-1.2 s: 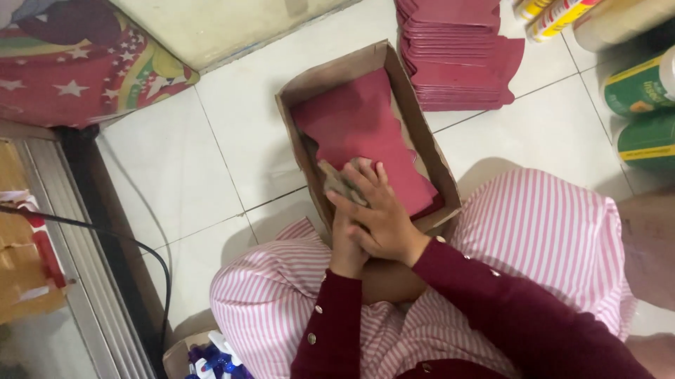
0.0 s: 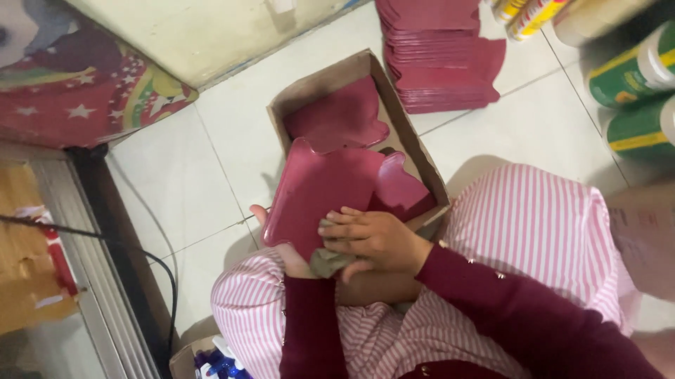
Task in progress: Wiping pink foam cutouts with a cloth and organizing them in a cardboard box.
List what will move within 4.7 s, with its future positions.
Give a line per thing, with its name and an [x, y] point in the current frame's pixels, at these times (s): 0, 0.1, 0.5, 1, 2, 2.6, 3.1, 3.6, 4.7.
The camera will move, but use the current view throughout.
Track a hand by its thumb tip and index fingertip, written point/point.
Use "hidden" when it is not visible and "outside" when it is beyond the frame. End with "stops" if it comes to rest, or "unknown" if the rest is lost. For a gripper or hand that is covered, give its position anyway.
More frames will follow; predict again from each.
gray-beige wiping cloth: [329, 258] [316, 255] [336, 188] [373, 157] [416, 149] [438, 106] [455, 74] [455, 48] [426, 156]
pink foam cutout: [322, 195] [332, 194] [375, 203] [379, 212] [387, 195] stops
pink foam cutout: [430, 12] [430, 12] [430, 12] [430, 12] [430, 12] [430, 12] [430, 12] [436, 3] [323, 204]
left hand: [318, 193]/[328, 170] [314, 193]/[331, 170] [320, 210]/[341, 192] [346, 242]/[357, 190] [356, 206]/[341, 171] [367, 199]/[357, 172] [379, 208]/[359, 172] [391, 218]/[368, 176] [312, 220]/[315, 212]
right hand: [337, 283]/[324, 245] [325, 261]/[313, 235] [335, 198]/[330, 165] [378, 166]/[379, 136] [431, 154]/[428, 141] [444, 113]/[442, 86] [454, 74]/[453, 65] [455, 41]/[464, 39] [417, 154]/[432, 133]

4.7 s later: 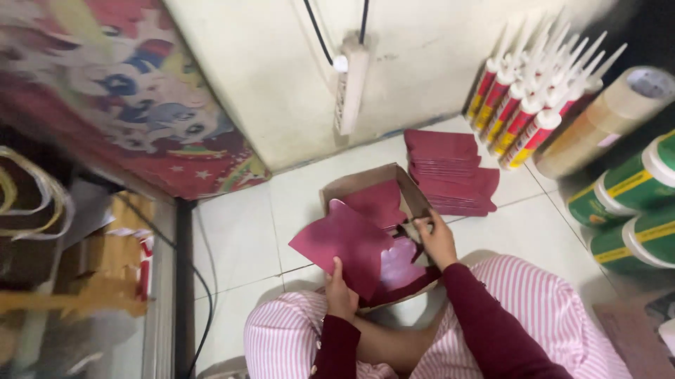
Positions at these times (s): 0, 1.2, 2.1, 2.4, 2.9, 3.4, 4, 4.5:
gray-beige wiping cloth: [424, 224] [430, 276] [407, 279] [382, 201] [397, 194] [424, 183] [437, 174] [413, 174]
pink foam cutout: [343, 245] [437, 277] [407, 272] [372, 237] [360, 206] [391, 156] [408, 126] [381, 177]
left hand: [333, 258]/[335, 255] [438, 310]/[441, 281] [392, 282]/[393, 272] [363, 222]/[377, 226] [366, 196]/[372, 195] [362, 159]/[338, 126] [386, 152]/[389, 147] [379, 161]/[386, 167]
right hand: [417, 221]/[429, 209] [444, 272]/[439, 254] [415, 284]/[413, 257] [387, 214]/[389, 193] [397, 196]/[406, 169] [432, 173]/[426, 175] [436, 171]/[435, 172] [417, 189]/[417, 163]

